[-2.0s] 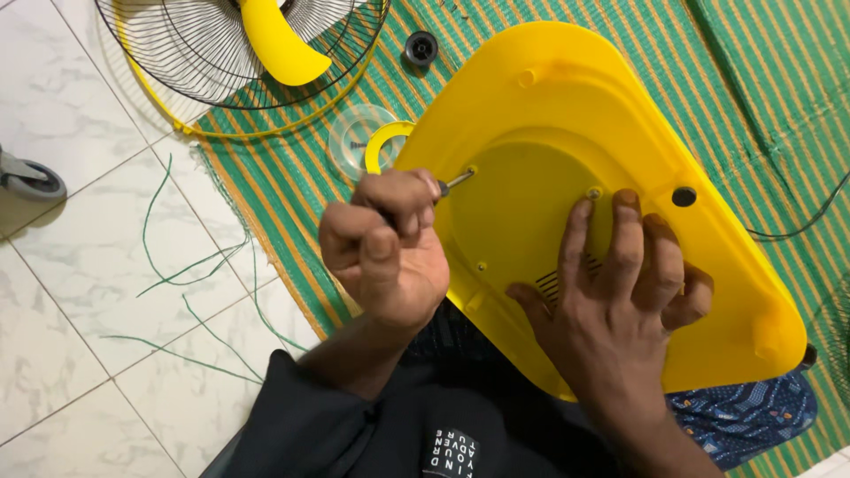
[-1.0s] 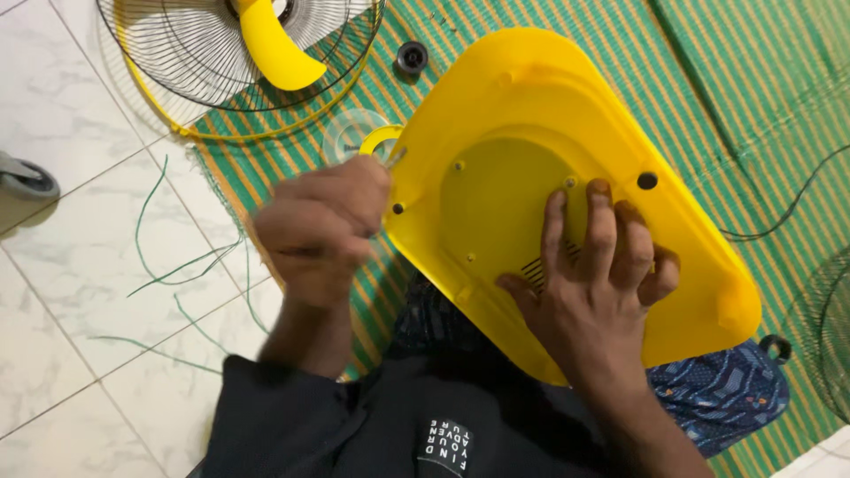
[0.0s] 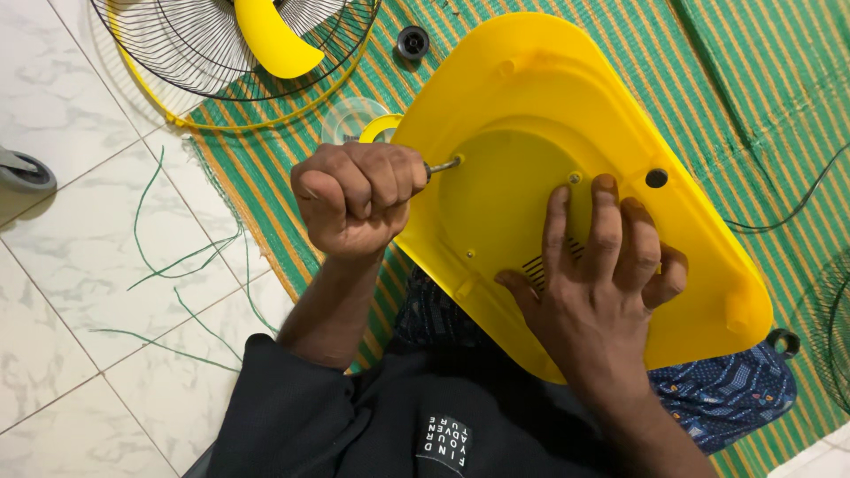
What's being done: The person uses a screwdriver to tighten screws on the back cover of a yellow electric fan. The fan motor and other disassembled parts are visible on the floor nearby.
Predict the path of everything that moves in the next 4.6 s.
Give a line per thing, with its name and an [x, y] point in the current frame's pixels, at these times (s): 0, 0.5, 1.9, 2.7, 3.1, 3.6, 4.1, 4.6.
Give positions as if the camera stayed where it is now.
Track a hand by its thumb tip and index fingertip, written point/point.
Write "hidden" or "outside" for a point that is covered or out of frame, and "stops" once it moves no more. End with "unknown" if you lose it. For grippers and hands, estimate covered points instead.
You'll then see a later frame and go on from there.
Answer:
black-handled screwdriver: [414, 174] [417, 169] [421, 168] [422, 167] [425, 167] [414, 171] [430, 167] [445, 170]
left hand: [305, 188]/[356, 214] [306, 186]/[357, 211] [316, 200]/[358, 219] [319, 197]/[360, 217] [322, 197]/[363, 218] [353, 188]/[368, 172] [330, 178]/[377, 197] [357, 203]/[378, 226]

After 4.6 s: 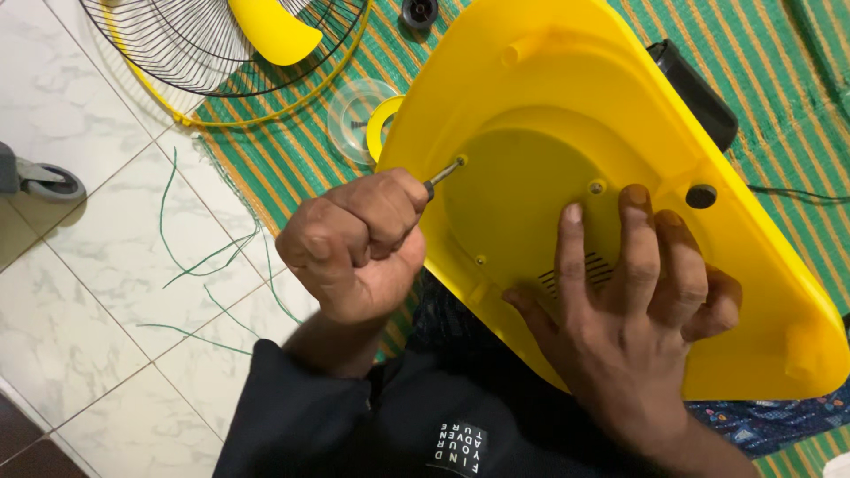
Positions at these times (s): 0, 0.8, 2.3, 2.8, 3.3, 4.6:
fan body with yellow base and black motor: [595, 206] [667, 196] [725, 293] outside outside outside
black-handled screwdriver: [420, 194] [543, 295] [553, 168] [707, 313] [683, 276] [670, 204]
left hand: [315, 249]/[354, 259] [576, 256]/[568, 242] [593, 80]/[592, 92] [725, 337]/[725, 324] [697, 297]/[705, 279] [699, 211]/[706, 187]
right hand: [518, 287]/[575, 213] outside outside unknown

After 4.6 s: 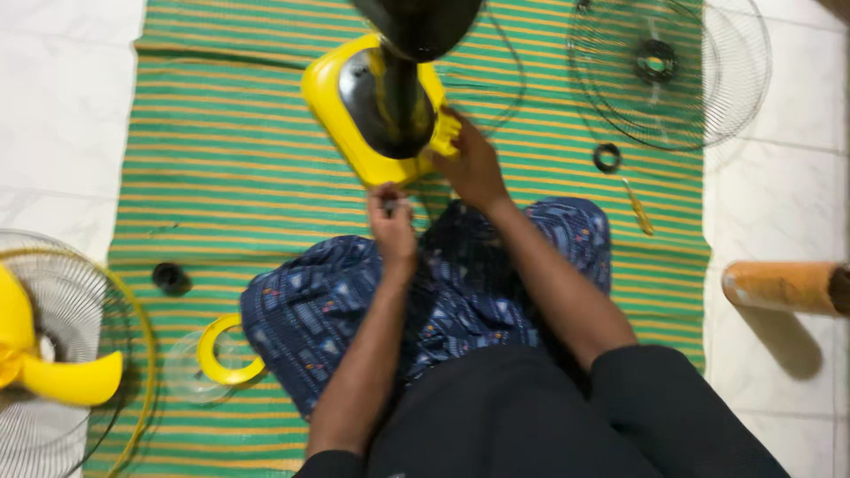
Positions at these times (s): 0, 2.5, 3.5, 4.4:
fan body with yellow base and black motor: [385, 100] [404, 105] [382, 87] [421, 144]
left hand: [405, 192]/[393, 177] [376, 50]/outside [373, 110]/outside [472, 55]/outside
right hand: [423, 150]/[440, 98] [420, 180]/[426, 176] [403, 83]/[418, 41] [426, 63]/[426, 41]

